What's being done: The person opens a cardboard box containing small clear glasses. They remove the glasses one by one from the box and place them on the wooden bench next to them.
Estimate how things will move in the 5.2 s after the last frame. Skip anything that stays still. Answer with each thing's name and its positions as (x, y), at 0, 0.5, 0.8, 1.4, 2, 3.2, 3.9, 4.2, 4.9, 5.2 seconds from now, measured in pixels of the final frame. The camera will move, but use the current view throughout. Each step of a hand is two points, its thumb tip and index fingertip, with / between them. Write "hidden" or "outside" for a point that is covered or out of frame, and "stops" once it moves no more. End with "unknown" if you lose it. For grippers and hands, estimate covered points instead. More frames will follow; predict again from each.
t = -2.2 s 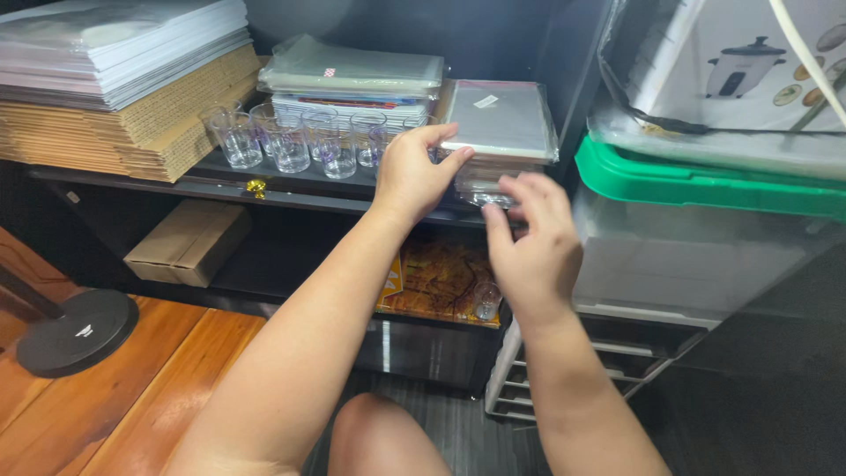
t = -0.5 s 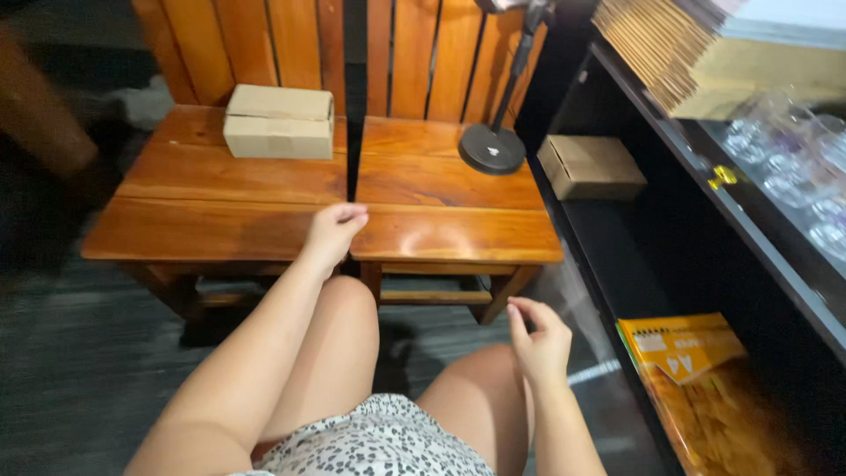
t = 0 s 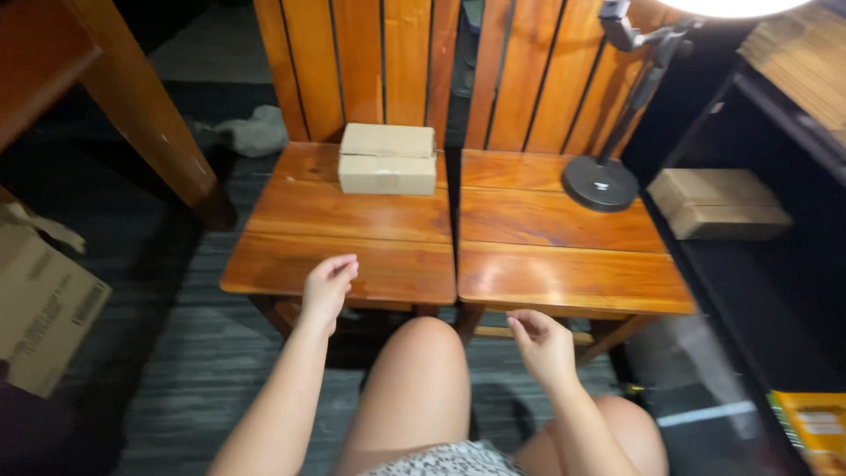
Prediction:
cardboard box with dividers: (387, 159) (387, 159) (387, 159) (387, 162) (397, 183) (430, 249) stops
left hand: (355, 265)/(356, 258) (318, 233)/(316, 226) (321, 176)/(314, 180) (351, 161)/(340, 162) (359, 186)/(349, 183) (401, 267)/(376, 249) (391, 180)/(400, 176) (388, 173)/(395, 191) (378, 284)/(370, 269) (378, 280)/(370, 264)
right hand: (511, 321)/(509, 321) (480, 248)/(483, 244) (450, 202)/(461, 200) (422, 187)/(445, 184) (416, 217)/(444, 213) (463, 299)/(485, 292) (480, 278)/(489, 265) stops

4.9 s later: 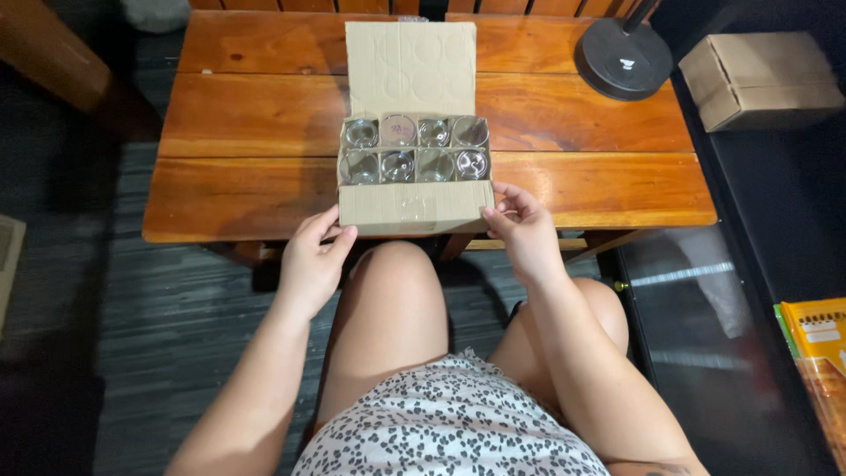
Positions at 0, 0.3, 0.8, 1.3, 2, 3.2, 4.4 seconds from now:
left hand: (352, 229)/(339, 207) (352, 225)/(338, 200) (344, 220)/(341, 202) (350, 215)/(347, 189) (367, 337)/(359, 308) (408, 200)/(398, 179) (453, 142)/(457, 118)
right hand: (486, 209)/(495, 186) (486, 208)/(490, 183) (490, 202)/(488, 188) (493, 206)/(491, 191) (637, 219)/(637, 209) (534, 216)/(534, 208) (477, 150)/(477, 120)

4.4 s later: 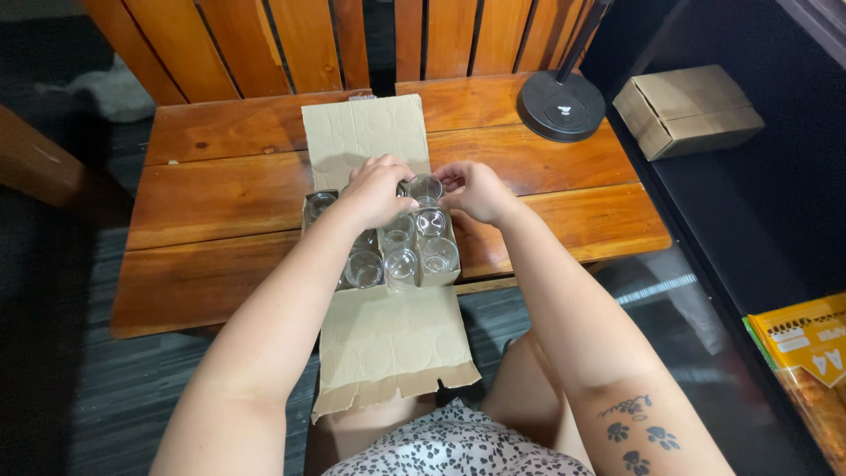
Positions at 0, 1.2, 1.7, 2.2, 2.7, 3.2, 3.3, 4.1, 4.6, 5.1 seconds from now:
small clear glass: (424, 192) (614, 137) (616, 136) (624, 130) (606, 132) stops
small clear glass: (431, 222) (431, 222) (431, 222) (431, 222) (431, 222) (431, 222) (431, 222) (434, 214) (434, 213) (448, 187)
left hand: (412, 204)/(413, 181) (602, 143)/(601, 123) (601, 152)/(595, 140) (607, 154)/(597, 129) (584, 181)/(584, 162) (423, 202)/(429, 188) (413, 216)/(418, 204) (420, 230)/(418, 207) (421, 228)/(418, 206) (442, 197)/(437, 176)
right hand: (437, 207)/(434, 179) (615, 148)/(633, 122) (616, 146)/(636, 124) (618, 141)/(636, 120) (647, 151)/(657, 142) (503, 185)/(505, 173) (474, 205)/(475, 191) (444, 232)/(424, 202) (446, 234)/(428, 200) (443, 211)/(444, 171)

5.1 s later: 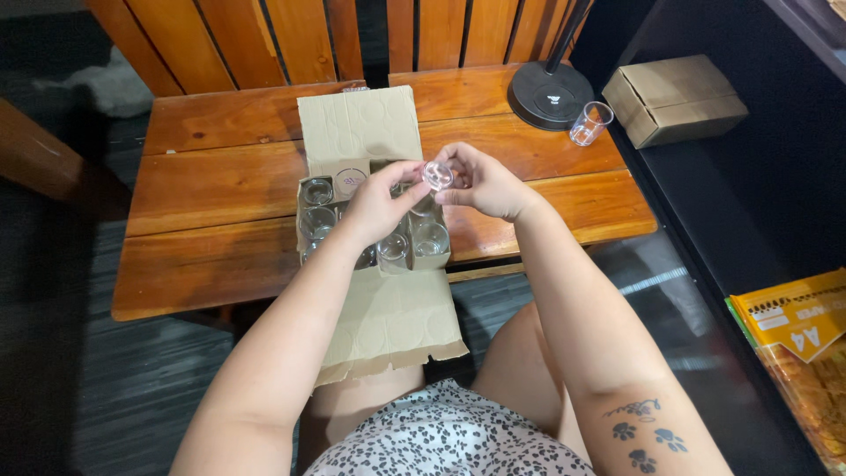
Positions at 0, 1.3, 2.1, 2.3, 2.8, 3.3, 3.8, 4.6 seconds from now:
small clear glass: (438, 176) (550, 166) (580, 167) (582, 163) (586, 158) (587, 155) (587, 155) (588, 143)
left hand: (430, 186)/(426, 165) (554, 182)/(547, 150) (591, 182)/(576, 155) (593, 180)/(578, 151) (589, 175)/(572, 155) (583, 182)/(572, 156) (581, 184)/(573, 157) (540, 224)/(544, 201)
right hand: (432, 200)/(433, 160) (540, 189)/(564, 153) (576, 183)/(597, 155) (577, 175)/(599, 154) (578, 172)/(604, 150) (576, 169)/(604, 150) (575, 171)/(603, 153) (540, 194)/(549, 180)

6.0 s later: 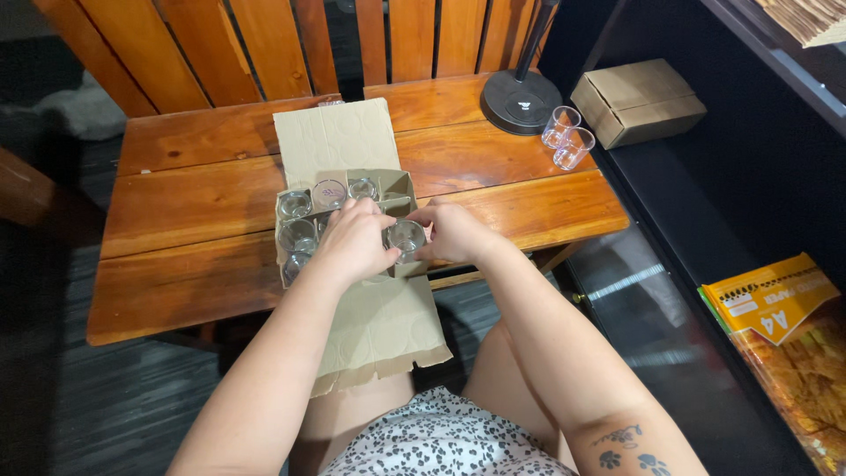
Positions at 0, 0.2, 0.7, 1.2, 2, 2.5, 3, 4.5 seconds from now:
small clear glass: (406, 238) (407, 236) (427, 209) (494, 192) (568, 194) (591, 176) (592, 171) (584, 165)
left hand: (395, 252)/(392, 225) (400, 258)/(393, 227) (426, 236)/(421, 192) (493, 209)/(489, 172) (561, 210)/(555, 190) (580, 209)/(573, 179) (582, 209)/(577, 176) (557, 226)/(555, 215)
right hand: (417, 262)/(407, 223) (413, 264)/(407, 225) (429, 233)/(430, 190) (488, 224)/(503, 170) (559, 208)/(590, 176) (571, 185)/(605, 159) (577, 182)/(607, 166) (594, 166)/(605, 155)

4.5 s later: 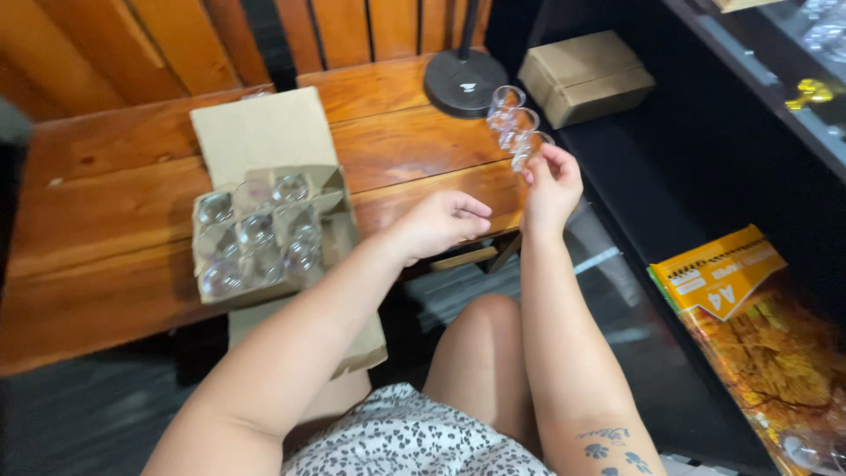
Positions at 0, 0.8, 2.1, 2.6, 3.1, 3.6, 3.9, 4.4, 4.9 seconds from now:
small clear glass: (303, 259) (303, 259) (293, 256) (326, 202) (392, 167) (448, 159) (463, 149) (473, 129) (480, 122)
left hand: (489, 228)/(489, 215) (269, 261)/(272, 247) (267, 251)/(274, 244) (291, 192)/(304, 211) (387, 171)/(369, 163) (457, 176)/(438, 146) (468, 167)/(454, 138) (482, 146)/(466, 117) (483, 136)/(467, 123)
right hand: (533, 159)/(543, 146) (307, 256)/(297, 243) (285, 287)/(278, 238) (306, 227)/(325, 177) (370, 193)/(406, 158) (439, 182)/(459, 154) (460, 166)/(479, 142) (462, 154)/(492, 132) (456, 160)/(491, 131)

